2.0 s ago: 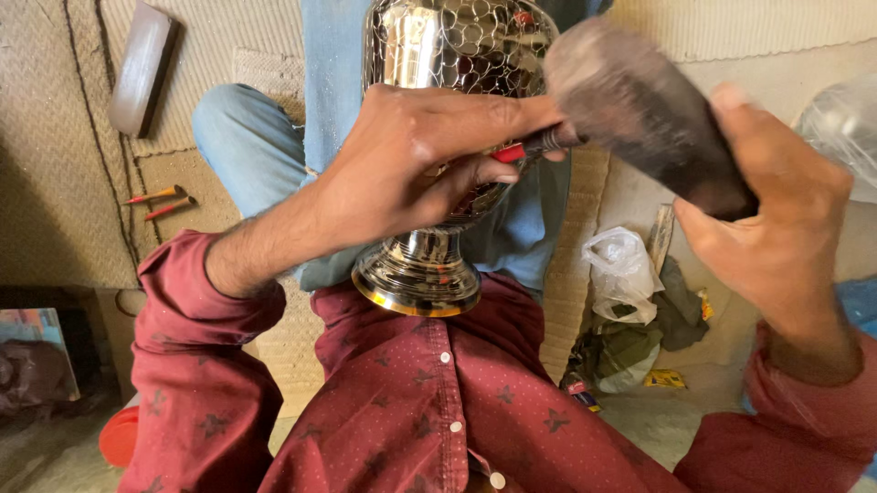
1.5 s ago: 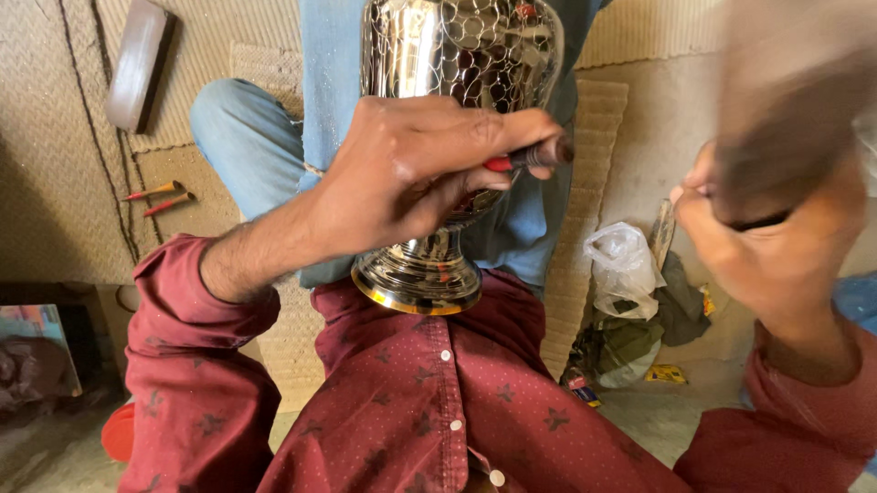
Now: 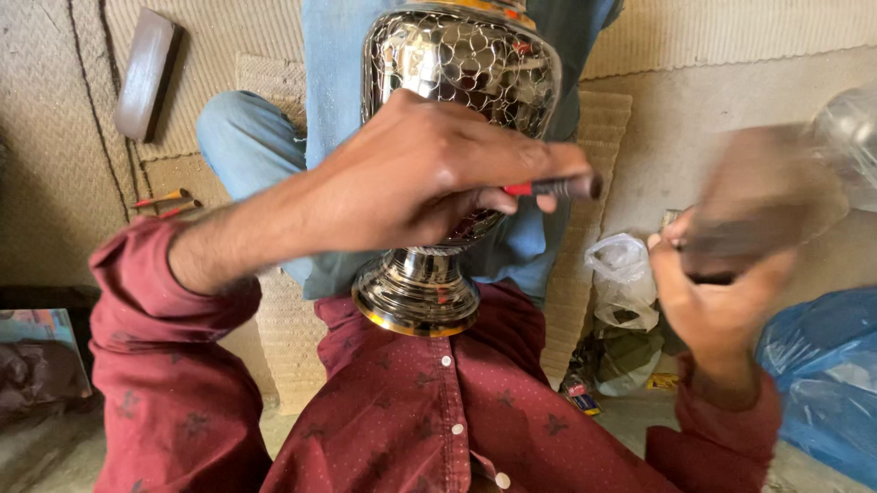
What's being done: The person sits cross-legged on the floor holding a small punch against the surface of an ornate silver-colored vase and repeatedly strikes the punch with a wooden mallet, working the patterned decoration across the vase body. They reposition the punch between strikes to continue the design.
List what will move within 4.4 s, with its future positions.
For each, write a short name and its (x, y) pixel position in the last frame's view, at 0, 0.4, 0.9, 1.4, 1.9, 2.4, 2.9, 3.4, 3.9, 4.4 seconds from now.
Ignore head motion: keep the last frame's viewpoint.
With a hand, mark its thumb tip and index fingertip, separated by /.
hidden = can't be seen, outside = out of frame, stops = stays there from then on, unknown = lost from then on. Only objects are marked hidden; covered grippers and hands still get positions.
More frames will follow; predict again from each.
small metal punch with red band: (548, 188) (503, 153) (441, 144) (445, 129) (456, 140) (531, 161) (553, 229) (558, 233) (561, 218) (544, 162)
dark wooden mallet: (751, 205) (826, 121) (865, 75) (627, 73) (651, 71) (657, 152) (773, 280) (740, 313) (757, 279) (746, 169)
left hand: (497, 201)/(591, 152) (483, 173)/(519, 112) (464, 169)/(424, 114) (471, 157)/(434, 106) (468, 166)/(440, 109) (503, 190)/(557, 119) (470, 221)/(593, 209) (507, 247)/(606, 243) (478, 220)/(607, 200) (513, 190)/(570, 120)
right hand: (662, 237)/(777, 213) (718, 191)/(753, 113) (761, 146)/(767, 118) (718, 150)/(726, 86) (719, 155)/(733, 58) (709, 221)/(748, 129) (637, 253)/(675, 247) (622, 269)/(714, 274) (630, 253)/(696, 242) (683, 223)/(764, 172)

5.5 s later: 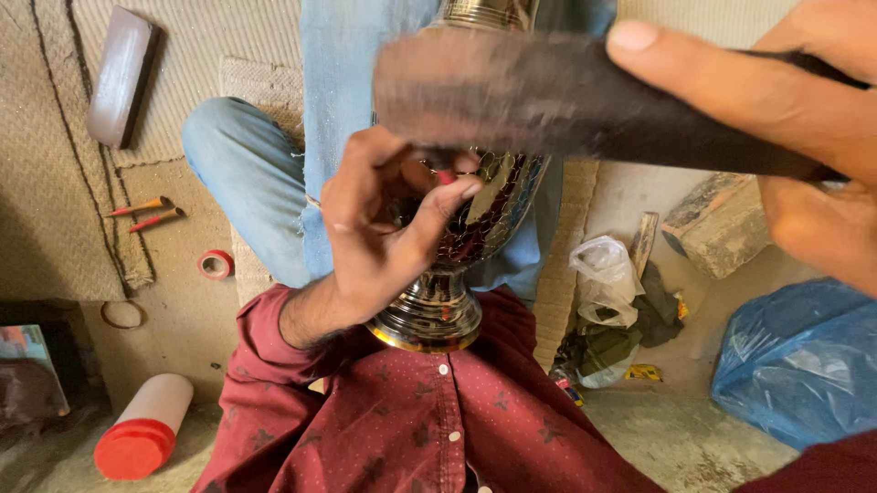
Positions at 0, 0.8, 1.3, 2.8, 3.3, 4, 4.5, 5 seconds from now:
small metal punch with red band: (443, 167) (564, 219) (560, 249) (426, 159) (490, 155) (540, 186) (530, 180) (461, 165)
dark wooden mallet: (603, 103) (766, 188) (756, 322) (603, 46) (655, 73) (761, 122) (857, 112) (639, 103)
left hand: (470, 177)/(425, 132) (500, 227)/(605, 199) (515, 256)/(616, 251) (467, 179)/(409, 147) (497, 178)/(484, 117) (512, 213)/(569, 153) (498, 207)/(544, 144) (481, 185)/(452, 136)
right hand: (749, 150)/(702, 94) (695, 243)/(805, 188) (668, 263)/(745, 265) (764, 125)/(691, 40) (766, 147)/(742, 87) (784, 206)/(841, 133) (750, 203)/(768, 183) (778, 151)/(774, 111)

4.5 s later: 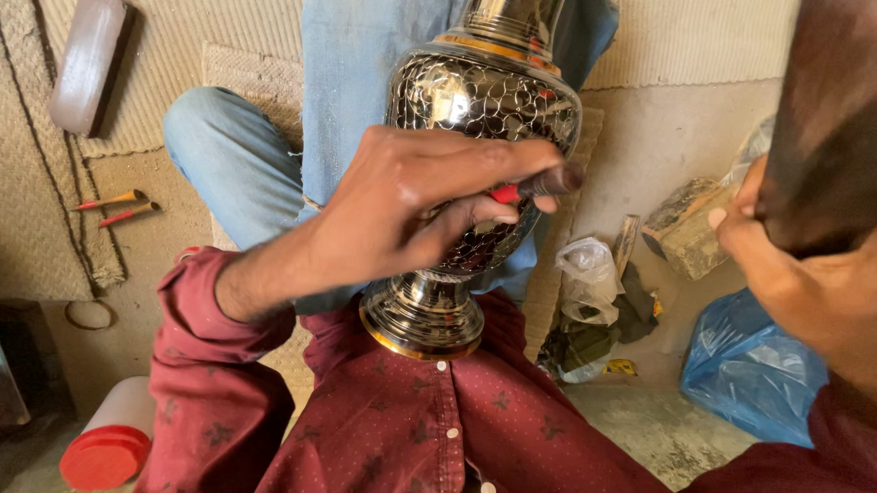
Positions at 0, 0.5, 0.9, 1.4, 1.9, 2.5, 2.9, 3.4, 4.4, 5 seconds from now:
small metal punch with red band: (532, 186) (461, 169) (503, 152) (584, 230) (574, 192) (489, 156) (443, 180) (421, 163) (494, 156) (466, 157)
dark wooden mallet: (829, 130) (629, 110) (724, 105) (790, 303) (800, 185) (699, 80) (620, 88) (583, 88) (805, 82) (671, 95)
left hand: (497, 212)/(549, 152) (481, 189)/(454, 139) (511, 183)/(512, 113) (534, 249)/(641, 224) (523, 201)/(602, 172) (483, 178)/(493, 116) (472, 196)/(434, 163) (464, 183)/(404, 161) (497, 181)/(499, 113) (486, 189)/(465, 117)
right hand: (728, 211)/(747, 193) (757, 163)/(755, 125) (744, 186)/(820, 65) (712, 277)/(866, 280) (697, 235)/(798, 185) (733, 167)/(761, 103) (721, 154)/(739, 82) (703, 153)/(720, 82) (742, 159)/(765, 84) (749, 160)/(775, 88)

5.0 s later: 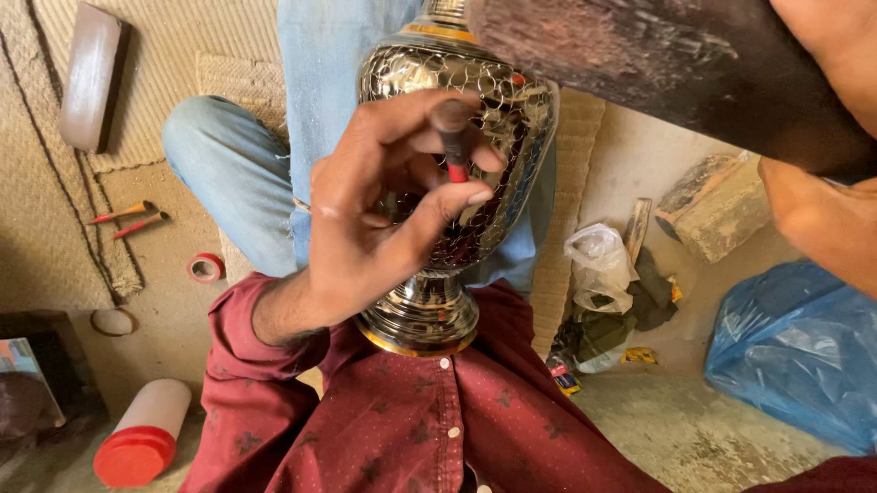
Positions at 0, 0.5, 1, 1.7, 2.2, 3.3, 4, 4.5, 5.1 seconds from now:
small metal punch with red band: (454, 148) (477, 154) (510, 172) (550, 194) (549, 187) hidden hidden (349, 133) (540, 137)
dark wooden mallet: (671, 68) (655, 103) (641, 134) (748, 266) (756, 190) (699, 289) (692, 304) (704, 184) (839, 273)
left hand: (477, 180)/(449, 107) (479, 179)/(478, 118) (472, 197)/(531, 127) (490, 205)/(607, 156) (513, 211)/(594, 164) outside/(330, 485) (421, 469)/(424, 465) (375, 171)/(357, 137) (519, 185)/(571, 101)
right hand: (760, 131)/(782, 52) (752, 135)/(768, 57) (709, 198)/(725, 100) (668, 254)/(817, 254) (656, 232)/(731, 190) (559, 256)/(612, 252) (522, 245)/(547, 234) (552, 237)/(631, 182) (666, 262)/(787, 229)

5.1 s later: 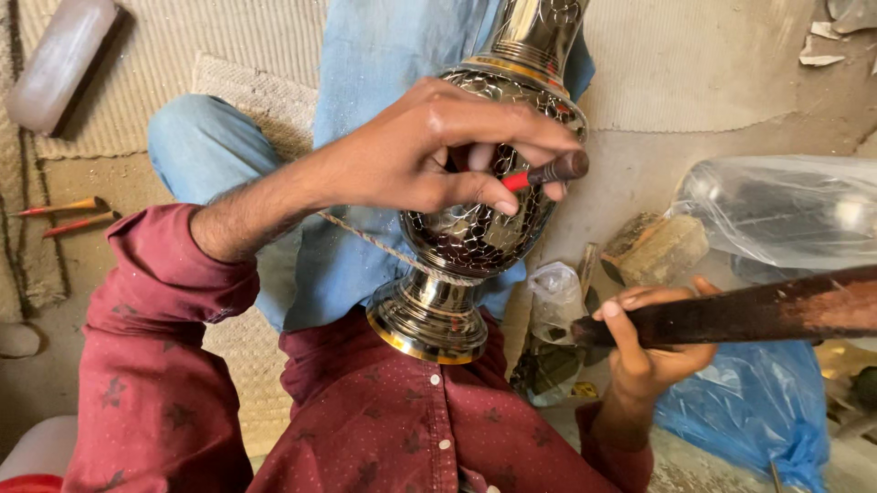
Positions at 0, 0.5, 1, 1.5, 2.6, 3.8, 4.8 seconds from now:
small metal punch with red band: (540, 174) (555, 212) (551, 255) (567, 255) (538, 200) (418, 154) hidden
dark wooden mallet: (747, 312) (816, 363) (720, 321) (844, 345) (836, 222) (547, 60) (552, 223)
left hand: (515, 215)/(571, 146) (514, 246)/(587, 189) (511, 267)/(596, 254) (519, 265)/(621, 262) (515, 224)/(560, 168) (460, 185)/(411, 137) (260, 222)/(270, 204)
right hand: (614, 299)/(706, 275) (733, 319)/outside (690, 310)/(761, 311) (735, 324)/outside (717, 272)/(786, 201) (715, 95)/(556, 27) (504, 236)/(517, 215)

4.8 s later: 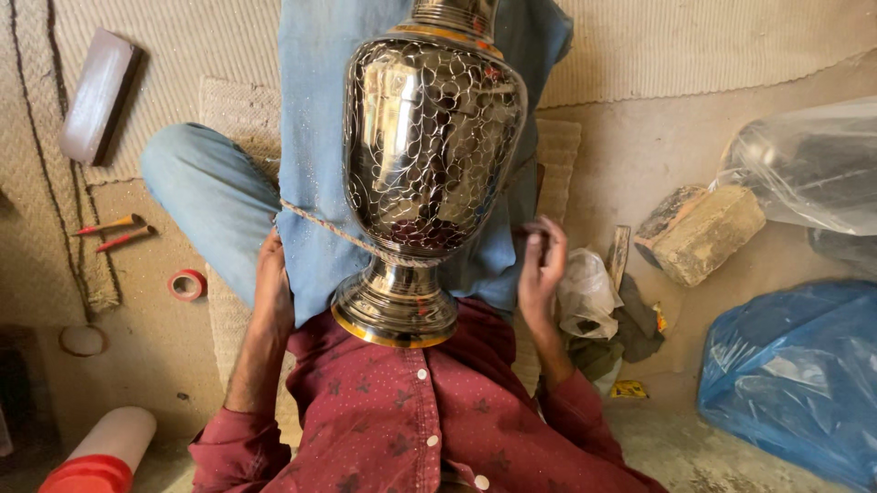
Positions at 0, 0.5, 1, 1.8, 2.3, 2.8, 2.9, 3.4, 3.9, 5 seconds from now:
small metal punch with red band: hidden hidden hidden (269, 280) (257, 285) (328, 343) (306, 325) (281, 289) (294, 306) (287, 307)
ornate silver vase: (430, 148) (430, 148) (430, 148) (429, 167) stops
left hand: (294, 232)/(303, 215) (318, 221)/(325, 206) (293, 206)/(309, 188) (310, 261)/(313, 259) (301, 290)/(313, 286) (379, 357)/(381, 350) (359, 328)/(361, 325) (332, 286)/(336, 283) (348, 305)/(346, 300) (341, 303)/(339, 298)
right hand: (532, 227)/(545, 205) (497, 191)/(458, 185) (480, 196)/(444, 176) (385, 412)/(374, 380) (346, 392)/(340, 351) (413, 351)/(391, 336) (400, 359)/(382, 342) (360, 386)/(346, 351) (374, 381)/(363, 353) (370, 379)/(357, 352)

